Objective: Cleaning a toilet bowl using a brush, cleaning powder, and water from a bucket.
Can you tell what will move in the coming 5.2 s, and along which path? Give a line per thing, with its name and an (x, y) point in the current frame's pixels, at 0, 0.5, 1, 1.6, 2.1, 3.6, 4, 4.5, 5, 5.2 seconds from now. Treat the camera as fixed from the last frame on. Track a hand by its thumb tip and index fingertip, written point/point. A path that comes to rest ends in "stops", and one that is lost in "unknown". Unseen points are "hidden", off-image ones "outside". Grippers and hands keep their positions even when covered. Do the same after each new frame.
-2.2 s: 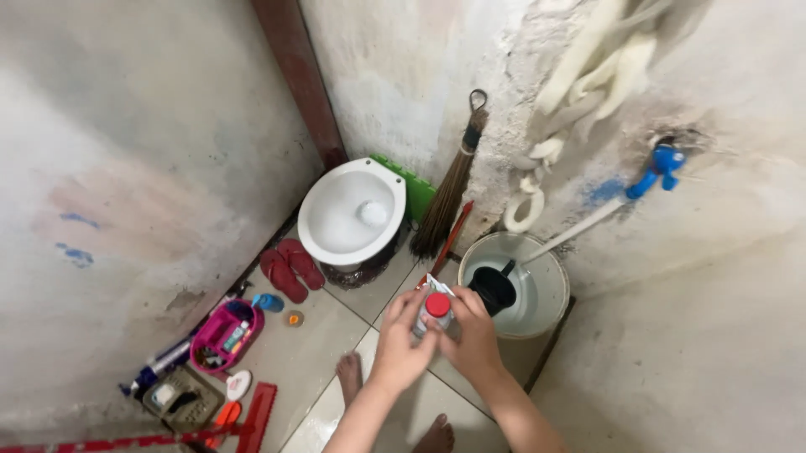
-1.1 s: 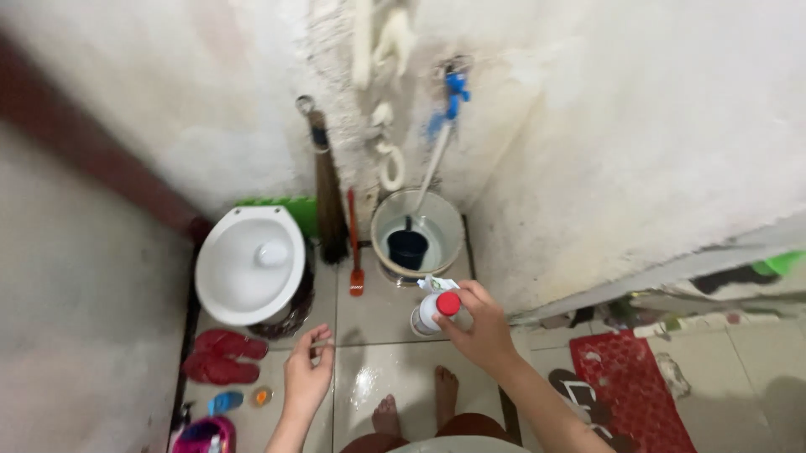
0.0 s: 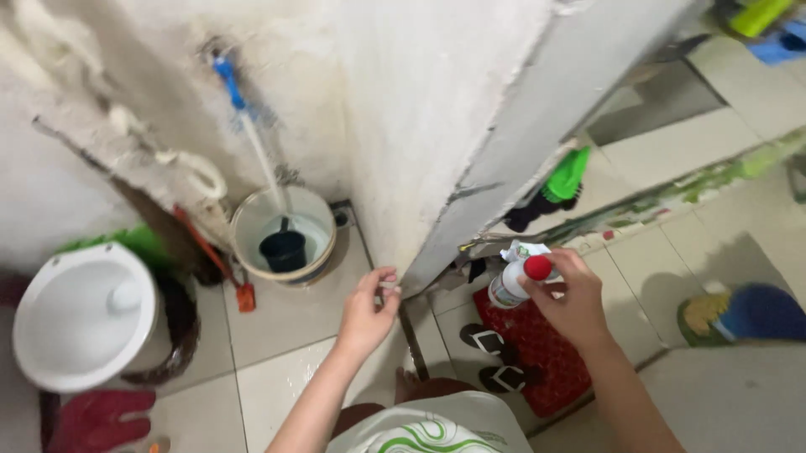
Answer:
white bottle with red cap: (519, 279) (349, 342) (181, 438) (192, 452) (203, 450) outside outside outside outside outside
cleaning powder sachet: (525, 250) (354, 313) (178, 420) (188, 446) (200, 440) (240, 402) (205, 451) outside outside outside
left hand: (395, 292)/(392, 271) (267, 389)/(259, 371) outside (254, 452)/outside (243, 438)/(231, 446) (244, 430)/(233, 433) outside outside outside (270, 451)/outside
right hand: (520, 277)/(535, 259) (389, 329)/(393, 305) (253, 408)/(237, 391) (235, 428)/(221, 429) (235, 430)/(223, 431) (246, 382)/(241, 376) (217, 434)/(212, 438) (192, 452)/outside (226, 408)/(212, 409) (261, 362)/(251, 360)

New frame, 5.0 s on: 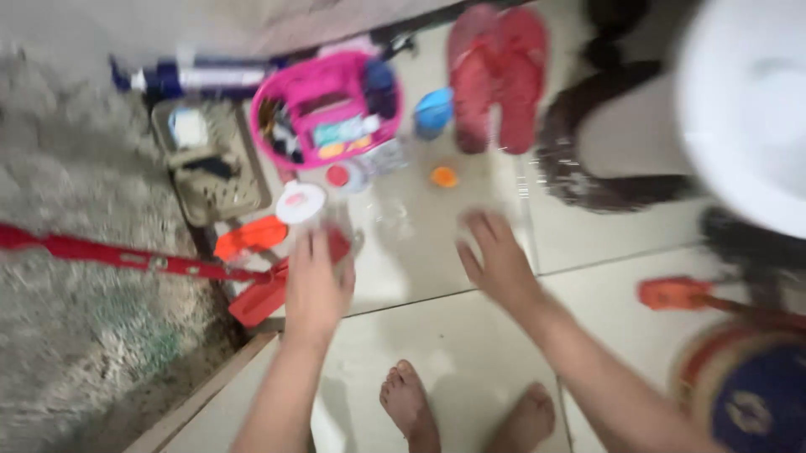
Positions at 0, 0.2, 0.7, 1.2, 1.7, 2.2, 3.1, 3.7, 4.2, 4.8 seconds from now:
red-orange toilet brush: (724, 305) (724, 305) outside outside outside outside outside outside outside outside
left hand: (346, 264)/(321, 225) (380, 375)/(364, 341) outside/(457, 448) outside/(534, 448) (426, 425)/(418, 395) (378, 405)/(374, 383) (383, 365)/(379, 341) (381, 368)/(377, 343) (379, 362)/(374, 336) (381, 356)/(379, 325)
right hand: (463, 246)/(466, 219) (609, 403)/(619, 378) outside outside outside outside outside outside outside outside

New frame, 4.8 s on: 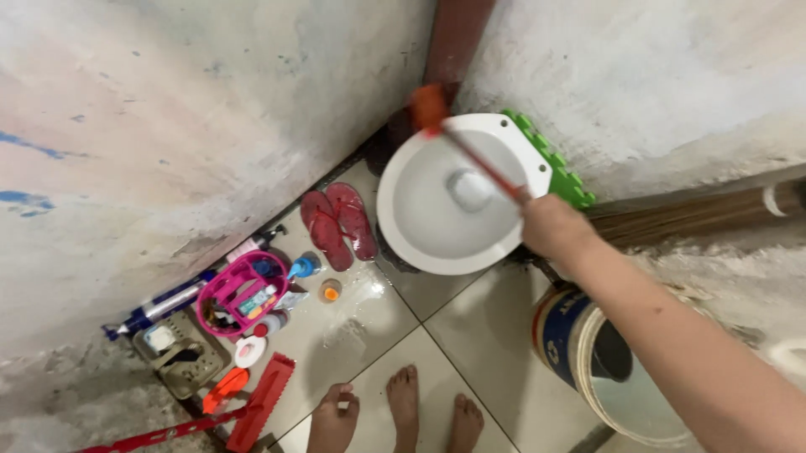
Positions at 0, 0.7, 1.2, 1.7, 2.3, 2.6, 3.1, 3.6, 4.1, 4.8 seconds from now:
red-orange toilet brush: (500, 180) (494, 198) (521, 162) (505, 178) (463, 255) (470, 268) (518, 339) (548, 361) (582, 348) (596, 287)
left hand: (353, 399)/(347, 387) (350, 403)/(343, 393) (352, 404)/(346, 394) (343, 408)/(336, 398) (339, 411)/(332, 401) (340, 411)/(333, 401) (354, 419)/(348, 407) (362, 413)/(356, 402) (375, 402)/(368, 393) (362, 409)/(356, 399)
right hand: (528, 211)/(522, 190) (547, 228)/(532, 207) (544, 206)/(535, 188) (538, 210)/(532, 199) (525, 283)/(510, 251) (537, 307)/(516, 276) (560, 395)/(558, 364) (570, 423)/(574, 387) (602, 424)/(616, 396) (608, 343)/(613, 323)

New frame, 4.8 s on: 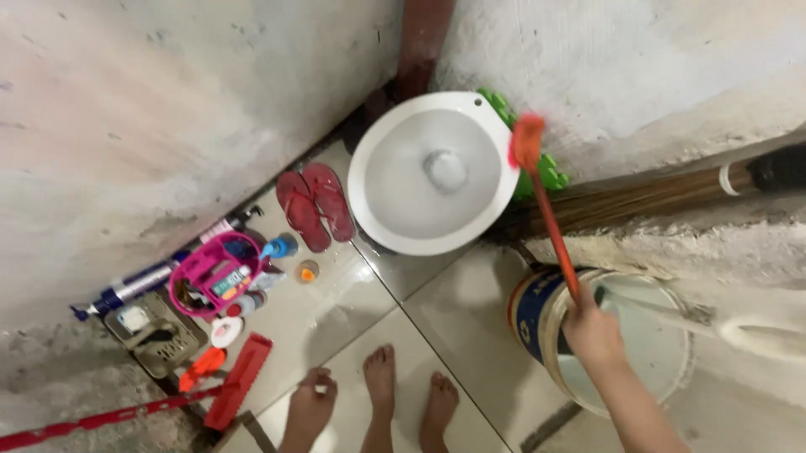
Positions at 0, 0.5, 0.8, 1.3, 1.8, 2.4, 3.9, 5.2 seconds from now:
red-orange toilet brush: (560, 252) (516, 212) (490, 180) (438, 223) (435, 265) (424, 273) (445, 263) (382, 247)
left hand: (331, 379)/(326, 369) (320, 381)/(314, 373) (318, 375)/(313, 367) (313, 375)/(308, 366) (318, 378)/(312, 369) (319, 354)/(315, 346) (439, 274)/(422, 270) (396, 263)/(390, 269)
right hand: (569, 306)/(576, 287) (538, 268)/(546, 242) (515, 236)/(522, 214) (461, 260)/(471, 250) (437, 275)/(436, 269) (432, 289)/(428, 288) (447, 318)/(453, 299) (405, 232)/(398, 228)

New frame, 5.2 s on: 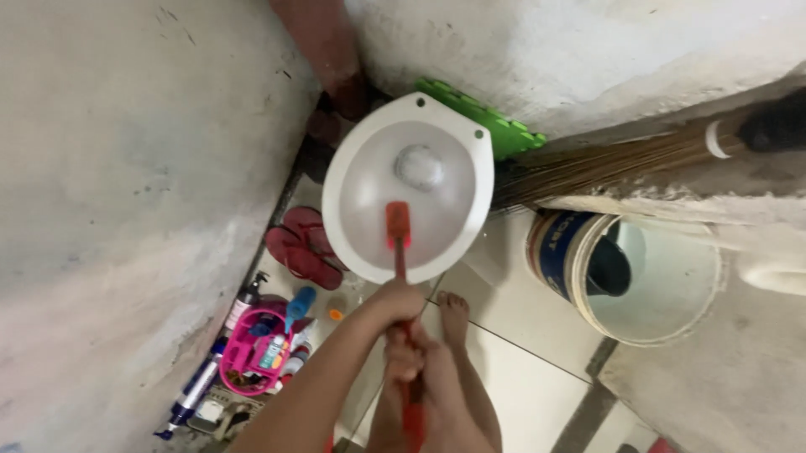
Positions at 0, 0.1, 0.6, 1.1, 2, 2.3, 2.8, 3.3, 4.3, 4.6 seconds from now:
red-orange toilet brush: (404, 317) (433, 315) (442, 310) (448, 298) (422, 262) (476, 254) (462, 247) (438, 261) (434, 292) (449, 288)
left hand: (422, 307)/(419, 314) (436, 300)/(435, 310) (449, 288)/(447, 313) (447, 286)/(463, 295) (424, 253)/(438, 254) (481, 250)/(474, 258) (460, 233)/(459, 229) (434, 234)/(447, 236) (386, 287)/(391, 285) (386, 293)/(388, 291)
right hand: (419, 326)/(411, 328) (431, 321)/(425, 319) (447, 331)/(442, 326) (468, 310)/(466, 304) (434, 335)/(439, 305) (501, 323)/(485, 326) (469, 299)/(459, 293) (435, 288)/(435, 289) (462, 336)/(453, 317) (475, 328)/(470, 302)

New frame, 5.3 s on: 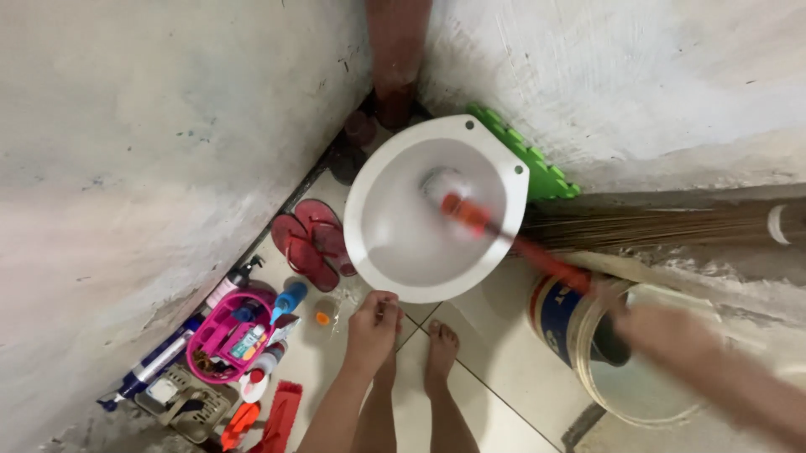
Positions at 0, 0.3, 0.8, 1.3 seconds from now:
red-orange toilet brush: (560, 269) (580, 197) (575, 242) (571, 244)
right hand: (613, 311)/(615, 282) (638, 228)/(581, 188) (654, 273)/(610, 231) (621, 287)/(597, 247)

